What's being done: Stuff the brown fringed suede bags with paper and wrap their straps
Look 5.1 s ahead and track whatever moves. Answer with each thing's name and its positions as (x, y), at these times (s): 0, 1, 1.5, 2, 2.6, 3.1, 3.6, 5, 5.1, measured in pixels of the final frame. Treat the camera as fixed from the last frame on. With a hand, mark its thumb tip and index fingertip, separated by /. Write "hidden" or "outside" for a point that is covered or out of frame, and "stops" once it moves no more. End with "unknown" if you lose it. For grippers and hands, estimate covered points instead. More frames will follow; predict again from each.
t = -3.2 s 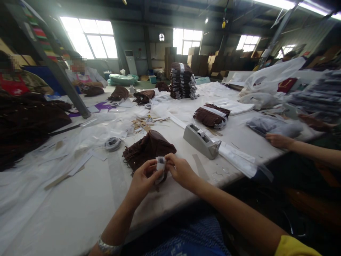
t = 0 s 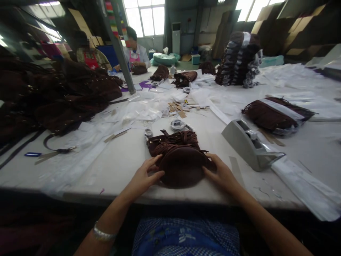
left hand: (162, 169)/(161, 155) (146, 166)/(150, 162) (162, 165)/(160, 161) (155, 170)/(157, 168) (157, 169)/(156, 166) (152, 170)/(151, 169) (152, 169)/(155, 165) (158, 184)/(170, 174) (162, 184)/(171, 175)
right hand: (204, 167)/(202, 157) (201, 167)/(199, 162) (200, 166)/(202, 166) (203, 171)/(200, 163) (202, 169)/(196, 161) (204, 169)/(201, 163) (202, 169)/(201, 164) (199, 183)/(184, 174) (198, 184)/(184, 175)

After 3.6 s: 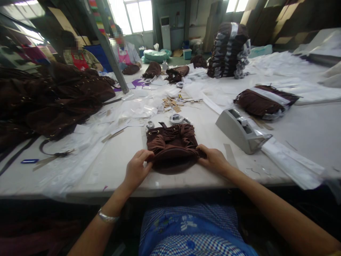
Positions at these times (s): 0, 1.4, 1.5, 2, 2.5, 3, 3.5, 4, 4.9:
left hand: (151, 162)/(154, 158) (158, 175)/(169, 165) (162, 175)/(169, 166) (169, 169)/(174, 164) (166, 166)/(170, 160) (164, 171)/(172, 165) (164, 175)/(173, 166) (159, 180)/(172, 169) (142, 134)/(141, 125)
right hand: (198, 158)/(197, 153) (196, 170)/(181, 163) (195, 171)/(182, 164) (185, 179)/(178, 174) (166, 190)/(170, 163) (175, 191)/(177, 171) (184, 175)/(177, 171) (174, 165)/(166, 165) (167, 159)/(169, 164)

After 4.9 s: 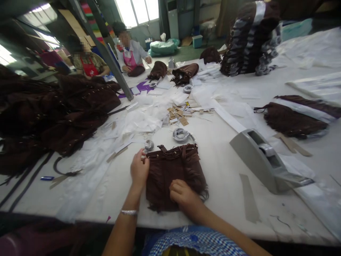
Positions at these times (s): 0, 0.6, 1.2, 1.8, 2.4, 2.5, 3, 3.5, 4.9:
brown fringed suede bag: (175, 176) (176, 176) (173, 175) (169, 177) (167, 179) (169, 191) (172, 191) (173, 190) (196, 178)
left hand: (144, 159)/(143, 148) (160, 165)/(154, 153) (173, 180)/(174, 167) (177, 193)/(183, 188) (179, 202)/(185, 189) (179, 213)/(186, 200) (182, 216)/(187, 204) (182, 216)/(188, 205) unknown
right hand: (169, 194)/(172, 201) (170, 194)/(173, 202) (175, 195)/(175, 200) (165, 180)/(164, 169) (177, 181)/(173, 172) (180, 189)/(176, 178) (204, 169)/(196, 165) (190, 166)/(195, 168) (191, 169)/(195, 171)

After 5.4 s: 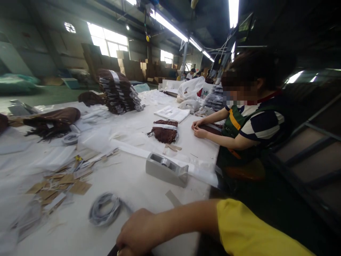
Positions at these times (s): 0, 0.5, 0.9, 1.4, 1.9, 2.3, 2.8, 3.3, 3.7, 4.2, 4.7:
brown fringed suede bag: (131, 252) outside outside outside outside outside outside outside outside outside outside
right hand: outside/(128, 252) (117, 248)/(121, 251) (118, 247)/(122, 255) (119, 239)/(124, 245) (118, 235)/(114, 243) (118, 234)/(117, 241) (115, 251)/(104, 246) (122, 252)/outside outside outside outside

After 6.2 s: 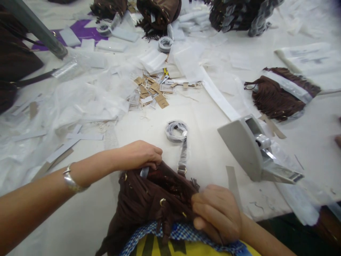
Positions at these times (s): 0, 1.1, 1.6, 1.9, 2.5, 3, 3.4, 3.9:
brown fringed suede bag: (152, 203) (146, 199) (154, 196) (152, 196) (152, 195) (141, 203) (144, 197) (148, 194)
left hand: (158, 167)/(152, 168) (122, 178)/(124, 184) (127, 175)/(127, 176) (120, 173)/(118, 177) (124, 172)/(126, 175) (106, 189)/(114, 180) (111, 192)/(112, 183) (131, 170)/(124, 166)
right hand: (197, 226)/(194, 214) (159, 198)/(164, 202) (164, 159)/(166, 161) (166, 160)/(172, 161) (167, 159)/(175, 160) (134, 184)/(138, 173) (151, 183)/(154, 174) (161, 157)/(171, 156)

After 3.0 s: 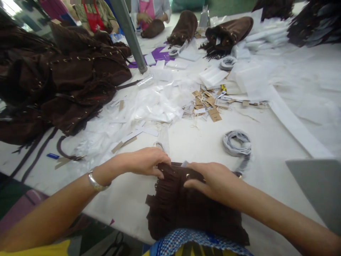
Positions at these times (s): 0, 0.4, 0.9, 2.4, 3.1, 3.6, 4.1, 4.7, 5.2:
brown fringed suede bag: (192, 205) (193, 200) (191, 199) (198, 224) (199, 203) (198, 197) (198, 192) (201, 244) outside
small white wrapping paper: hidden hidden hidden hidden hidden hidden outside (219, 225) (220, 248)
left hand: (164, 178)/(169, 172) (165, 182)/(165, 174) (178, 170)/(171, 164) (202, 183)/(193, 190) (206, 190)/(194, 179) unknown
right hand: (188, 184)/(189, 175) (202, 190)/(202, 183) (210, 168)/(218, 171) (214, 207)/(203, 203) (313, 161)/(294, 147) (319, 131)/(320, 126) outside (229, 211)/(230, 210) (224, 249)/(209, 225)

